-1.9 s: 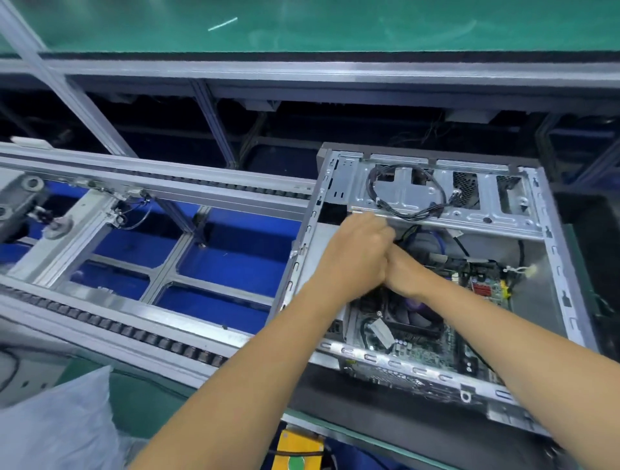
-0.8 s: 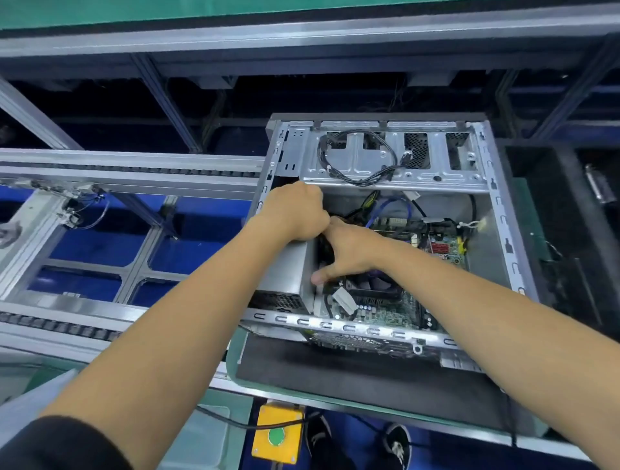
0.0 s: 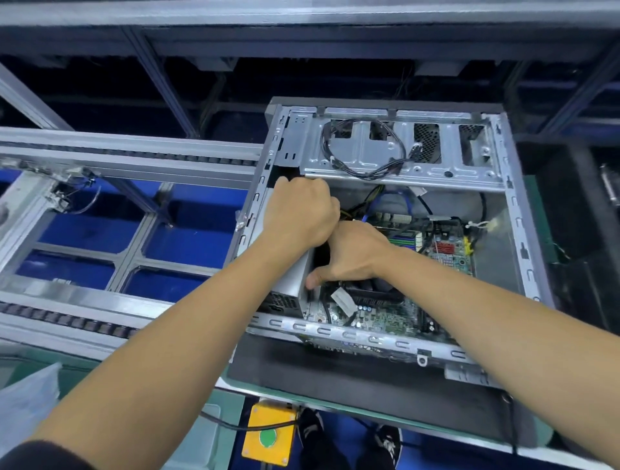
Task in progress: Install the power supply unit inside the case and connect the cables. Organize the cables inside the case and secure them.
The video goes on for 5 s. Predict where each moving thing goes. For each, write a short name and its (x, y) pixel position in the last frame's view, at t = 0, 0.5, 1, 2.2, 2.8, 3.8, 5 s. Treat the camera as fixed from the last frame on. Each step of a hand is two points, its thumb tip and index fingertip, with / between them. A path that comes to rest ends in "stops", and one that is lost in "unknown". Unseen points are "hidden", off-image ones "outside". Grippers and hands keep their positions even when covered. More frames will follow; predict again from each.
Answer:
silver power supply unit: (287, 262) (278, 268) (277, 273) (282, 280) (279, 274) (280, 274) (281, 269)
coiled black cable: (365, 148) (365, 148) (365, 148) (365, 148) (365, 148) (365, 148) (369, 135)
yellow and black power wires: (364, 204) (362, 201) (362, 201) (344, 225) (353, 196) (330, 219) (346, 216)
left hand: (327, 186)/(315, 201) (317, 204)/(307, 208) (317, 210)/(306, 222) (315, 214)/(299, 230) (292, 198)/(289, 216) (297, 202)/(292, 221) (298, 201)/(293, 221)
right hand: (300, 282)/(320, 235) (299, 285)/(304, 240) (299, 280)/(306, 248) (356, 205)/(360, 216) (320, 220)/(322, 221) (328, 211)/(329, 202) (378, 145)/(391, 159)

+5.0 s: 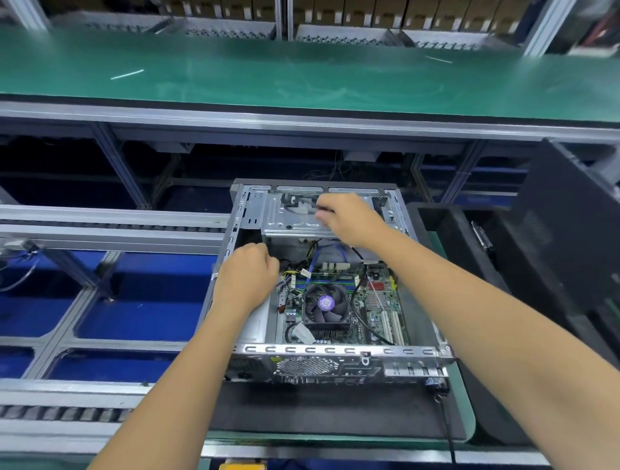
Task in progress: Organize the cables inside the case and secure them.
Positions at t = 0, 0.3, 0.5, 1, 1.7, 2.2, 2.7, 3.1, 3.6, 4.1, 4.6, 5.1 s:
coiled black cable: (312, 204) (355, 183) (401, 177) (514, 208) (449, 255) (444, 264) (454, 266) (462, 267) stops
blue SATA cable: (320, 252) (320, 252) (320, 252) (320, 252) (320, 252) (320, 252) (353, 249) (351, 250) (355, 246) (346, 250) (350, 250) (352, 252)
left hand: (263, 253)/(260, 268) (265, 253)/(263, 268) (263, 253)/(262, 268) (264, 254)/(268, 266) (267, 255)/(266, 267) (279, 258)/(279, 267) (335, 258)/(331, 259) (337, 261)/(338, 260) (355, 274)/(342, 272) (330, 271)/(332, 264) (350, 270)/(345, 268) (353, 260)/(349, 270)
right hand: (318, 211)/(328, 220) (382, 152)/(373, 161) (431, 159)/(433, 158) (518, 202)/(538, 195) (474, 236)/(472, 233) (451, 255)/(456, 250) (395, 192)/(389, 193) (376, 225)/(370, 229) (386, 215)/(378, 218) stops

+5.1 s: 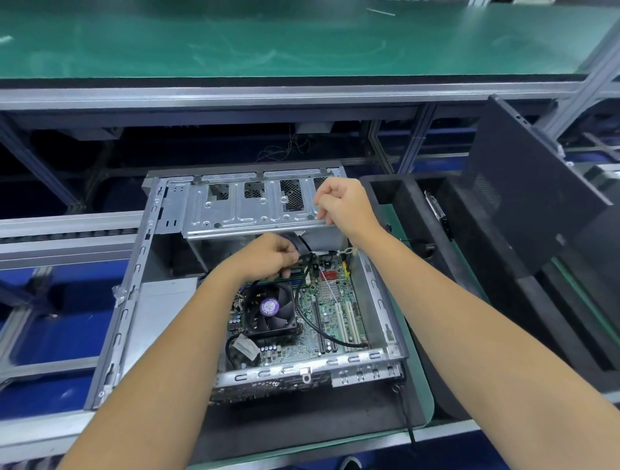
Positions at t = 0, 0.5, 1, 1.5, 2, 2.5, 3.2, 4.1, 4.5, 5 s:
blue SATA cable: (293, 248) (270, 256) (251, 259) (278, 243) (275, 263) (288, 184) (289, 172) (453, 178) (485, 203) (465, 220)
left hand: (296, 256)/(293, 267) (277, 264)/(301, 250) (247, 255)/(245, 266) (245, 273)/(231, 278) (247, 277)/(247, 285) (252, 199)/(263, 209) (279, 227)/(291, 200) (438, 241)/(435, 226) (478, 230)/(516, 223) (447, 245)/(468, 243)
right hand: (325, 202)/(318, 207) (325, 203)/(319, 207) (322, 204)/(317, 210) (323, 205)/(320, 211) (321, 205)/(318, 211) (312, 176)/(308, 217) (302, 191)/(293, 208) (451, 196)/(443, 193) (461, 221)/(460, 222) (455, 241)/(449, 240)

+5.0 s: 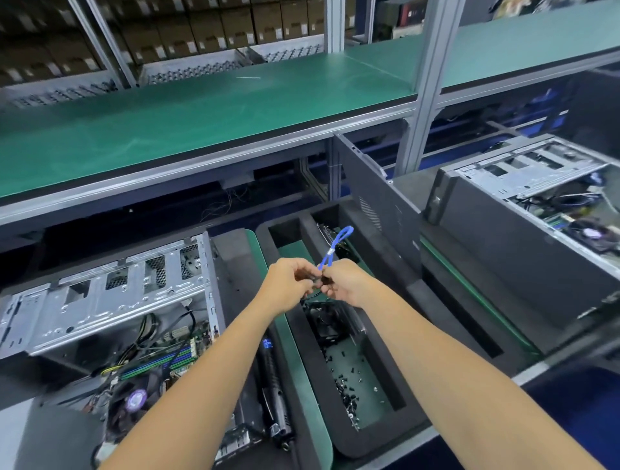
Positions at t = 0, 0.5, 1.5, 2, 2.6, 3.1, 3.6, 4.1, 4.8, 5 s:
blue SATA cable: (335, 248) (311, 266) (312, 278) stops
left hand: (305, 283)/(320, 277) (291, 290)/(293, 290) (249, 283)/(261, 281) (218, 342)/(230, 344) (329, 365)/(333, 362) (331, 358)/(337, 354) (329, 365)/(337, 367) (330, 363)/(335, 369) (337, 348)/(339, 344) (333, 344)/(333, 343)
right hand: (324, 273)/(315, 274) (325, 276)/(319, 274) (269, 307)/(270, 313) (300, 343)/(297, 345) (359, 358)/(356, 362) (349, 373)/(340, 371) (352, 372)/(344, 370) (353, 377)/(345, 375) (337, 341)/(335, 335) (335, 339)/(330, 336)

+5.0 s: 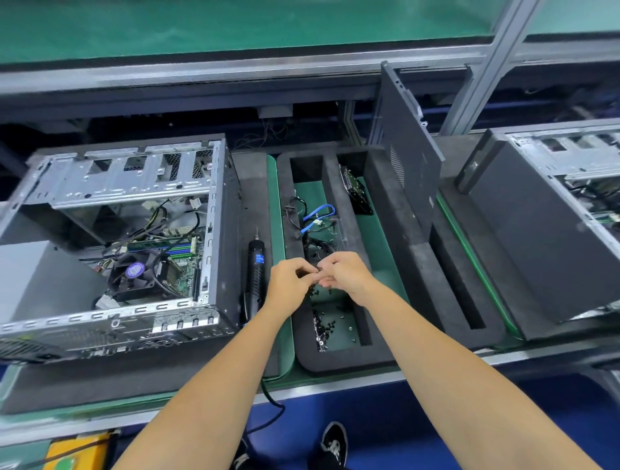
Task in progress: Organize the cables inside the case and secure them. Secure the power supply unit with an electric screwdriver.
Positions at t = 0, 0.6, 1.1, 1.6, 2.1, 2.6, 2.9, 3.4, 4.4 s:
black electric screwdriver: (255, 279) (255, 279) (255, 279) (255, 279) (255, 279) (255, 279) (255, 279) (252, 294) (198, 292)
small screws: (318, 274) (315, 284) (309, 283) (309, 282) (312, 281) (320, 253) (307, 229) (236, 205) (176, 198)
left hand: (319, 275)/(319, 274) (307, 284)/(316, 283) (305, 285)/(312, 286) (307, 285)/(314, 285) (307, 284)/(315, 284) (321, 255)/(327, 251) (306, 228)/(310, 230) (239, 205)/(245, 201) (175, 184)/(182, 195)
right hand: (322, 272)/(318, 268) (329, 291)/(322, 294) (333, 305)/(327, 303) (333, 306)/(328, 303) (328, 306)/(324, 308) (324, 260)/(324, 244) (310, 228)/(308, 232) (243, 267)/(257, 267) (182, 236)/(192, 241)

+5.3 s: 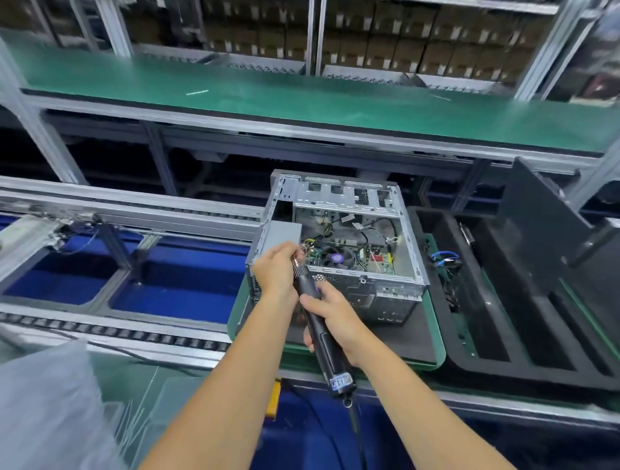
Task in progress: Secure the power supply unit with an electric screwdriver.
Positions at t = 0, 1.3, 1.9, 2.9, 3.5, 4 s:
black electric screwdriver: (321, 329) (282, 340) (263, 330) (252, 349) (250, 347) (253, 343)
small screws: (294, 255) (271, 267) (268, 261) hidden hidden hidden
left hand: (295, 252)/(299, 250) (278, 262)/(278, 263) (268, 255)/(270, 256) (289, 228)/(287, 232) (284, 226)/(290, 223) (281, 225)/(290, 221)
right hand: (296, 297)/(299, 291) (264, 309)/(270, 305) (247, 331)/(256, 298) (241, 359)/(247, 329) stops

